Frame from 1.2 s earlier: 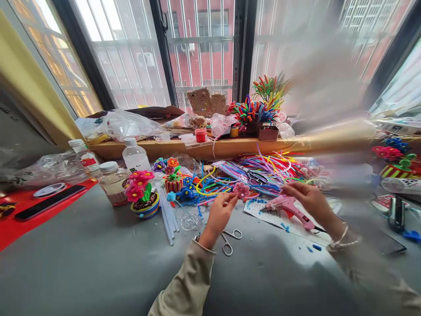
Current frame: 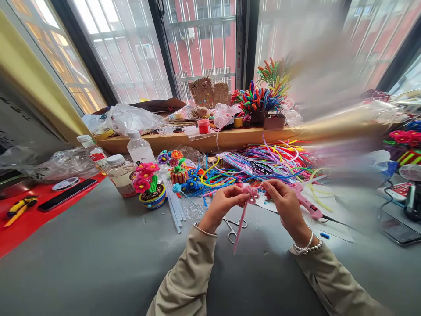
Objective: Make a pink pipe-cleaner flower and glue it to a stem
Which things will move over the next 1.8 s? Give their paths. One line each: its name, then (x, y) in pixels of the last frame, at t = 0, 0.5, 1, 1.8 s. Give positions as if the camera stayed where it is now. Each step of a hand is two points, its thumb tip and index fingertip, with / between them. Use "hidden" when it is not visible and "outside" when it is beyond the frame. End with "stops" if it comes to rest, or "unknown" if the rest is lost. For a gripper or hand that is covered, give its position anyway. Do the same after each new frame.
left hand: (250, 195)/(247, 197) (245, 193)/(250, 189) (251, 201)/(256, 196) (255, 204)/(254, 209)
right hand: (263, 184)/(261, 188) (258, 187)/(251, 196) (254, 195)/(252, 200) (266, 185)/(264, 195)

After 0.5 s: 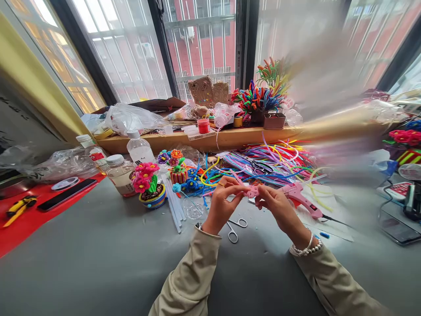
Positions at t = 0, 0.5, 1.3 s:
pink pipe-cleaner flower: (252, 191) (251, 198) (252, 201)
left hand: (244, 193)/(250, 189) (250, 201)/(255, 196) (254, 204)/(254, 209)
right hand: (257, 187)/(251, 196) (253, 195)/(251, 200) (265, 185)/(264, 195)

